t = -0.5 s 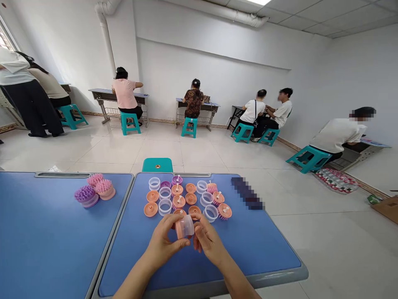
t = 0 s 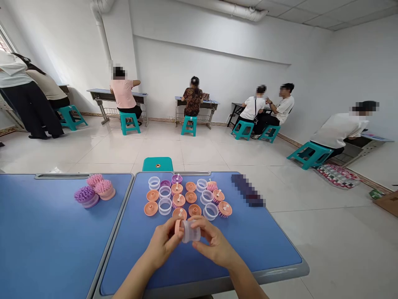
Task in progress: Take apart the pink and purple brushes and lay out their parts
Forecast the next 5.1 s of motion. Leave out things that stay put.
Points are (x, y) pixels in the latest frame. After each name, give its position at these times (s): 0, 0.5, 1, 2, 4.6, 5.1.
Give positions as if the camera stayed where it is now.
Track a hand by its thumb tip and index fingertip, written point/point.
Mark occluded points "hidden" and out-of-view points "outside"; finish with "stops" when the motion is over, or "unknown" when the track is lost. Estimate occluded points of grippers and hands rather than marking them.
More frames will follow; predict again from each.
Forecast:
clear plastic brush body: (192, 232) (191, 231) (170, 230) (164, 222) stops
peach brush cap: (179, 230) (171, 222) (133, 212) (145, 212) (145, 225) (145, 225)
purple brush head with white stem: (84, 194) (84, 194) (84, 194) (84, 194) (82, 199) (91, 224)
left hand: (184, 231)/(187, 220) (173, 217)/(177, 216) (128, 209)/(137, 204) (137, 209)/(148, 203) (93, 201)/(73, 194) (105, 225)/(87, 213)
right hand: (194, 242)/(190, 228) (188, 245)/(182, 224) (166, 243)/(166, 218) (169, 229)/(158, 220) unknown

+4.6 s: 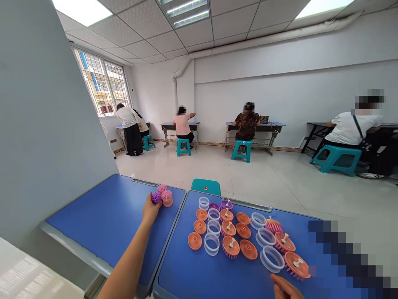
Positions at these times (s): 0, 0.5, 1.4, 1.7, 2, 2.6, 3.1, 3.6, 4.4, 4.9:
purple brush head with white stem: (155, 197) (163, 215) (263, 279) (269, 281) (269, 285) (263, 275) (258, 275) (260, 277) (292, 281) (317, 289)
clear plastic brush body: hidden hidden (251, 281) (255, 280) (257, 281) (249, 272) (248, 278) (249, 280) (241, 270) (250, 276)
purple brush cap: hidden hidden hidden (248, 274) (248, 276) (242, 266) (245, 274) (245, 276) (232, 268) (241, 271)
left hand: (161, 201)/(152, 192) (170, 220)/(160, 207) (251, 293)/(257, 278) (254, 298)/(252, 269) outside/(254, 274) (247, 277)/(247, 270) outside/(251, 275) outside/(254, 277) (231, 256)/(240, 279) (238, 260)/(243, 275)

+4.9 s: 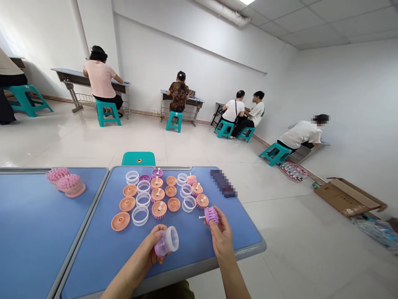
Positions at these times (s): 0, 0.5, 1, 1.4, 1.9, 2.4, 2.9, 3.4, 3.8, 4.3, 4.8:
purple brush head with white stem: (211, 216) (209, 221) (208, 222) (210, 227) (207, 213) (207, 215) stops
clear plastic brush body: (170, 240) (173, 242) (172, 240) (172, 239) (172, 238) (172, 239) (181, 241) (181, 247) (182, 249) (185, 242) (188, 227)
purple brush cap: (160, 247) (162, 248) (162, 246) (162, 245) (163, 245) (163, 245) (171, 242) (170, 246) (171, 248) (164, 241) (167, 241)
left hand: (162, 227)/(167, 235) (165, 230)/(170, 236) (165, 228)/(169, 234) (164, 227)/(169, 233) (164, 227)/(169, 233) (164, 228)/(169, 233) (179, 257)/(175, 232) (177, 246)/(178, 248) (178, 246)/(177, 248) (161, 227)/(171, 239) (164, 232)/(173, 237)
right hand: (211, 219)/(214, 207) (206, 222)/(209, 210) (208, 225)/(209, 215) (213, 226)/(208, 218) (210, 219)/(209, 217) (208, 222)/(207, 218) (191, 239)/(188, 226) (181, 263)/(176, 237) (180, 259)/(176, 241) (186, 253)/(180, 230) (188, 233)/(187, 229)

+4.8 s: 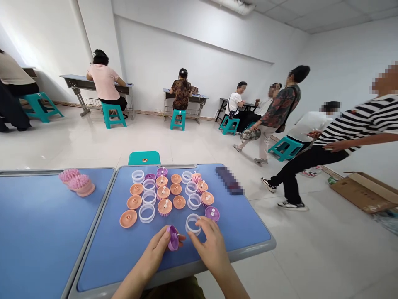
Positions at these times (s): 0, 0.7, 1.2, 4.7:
clear plastic brush body: (194, 224) (196, 220) (197, 215) (197, 215)
purple brush cap: (173, 238) (175, 239) (177, 235) (177, 219)
pink brush head with white stem: (79, 182) (79, 182) (79, 182) (138, 231)
peach brush cap: (86, 190) (86, 190) (86, 190) (128, 253)
left hand: (170, 229)/(179, 234) (175, 234)/(180, 235) (180, 242)/(181, 226) (143, 242)/(129, 225)
right hand: (194, 231)/(193, 226) (196, 233)/(189, 230) stops

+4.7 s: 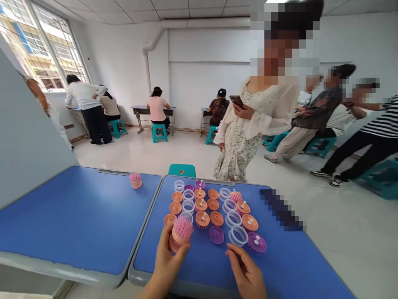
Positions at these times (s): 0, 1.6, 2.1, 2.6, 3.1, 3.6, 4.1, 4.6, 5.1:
pink brush head with white stem: (183, 228) hidden hidden (210, 256) (210, 247) (214, 243) (213, 242) (213, 247) (202, 237)
clear plastic brush body: (178, 238) hidden hidden (198, 255) (189, 243) (186, 239) (185, 239) (184, 238) (181, 236)
peach brush cap: (175, 244) hidden hidden hidden (184, 251) (182, 248) (181, 247) (180, 247) (178, 246)

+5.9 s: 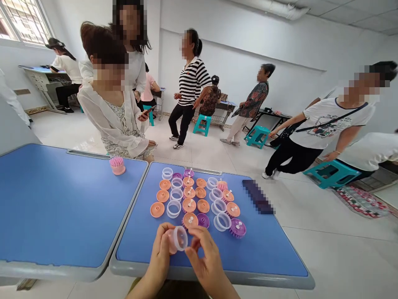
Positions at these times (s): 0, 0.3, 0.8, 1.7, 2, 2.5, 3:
clear plastic brush body: (180, 238) (185, 248) (183, 249) (181, 247) (188, 245) (177, 238) (174, 229)
peach brush cap: (171, 243) (176, 246) (175, 246) (177, 249) (183, 243) (156, 228) (147, 224)
left hand: (168, 231)/(173, 230) (173, 238)/(182, 241) (171, 230)/(181, 238) (183, 223)/(191, 242) (186, 248)/(192, 234) (153, 218)/(163, 224) (144, 220)/(153, 221)
right hand: (188, 247)/(186, 234) (179, 255)/(177, 236) (182, 261)/(175, 240) (187, 258)/(172, 260) (198, 251)/(183, 237) (179, 245)/(178, 241) (175, 235)/(172, 235)

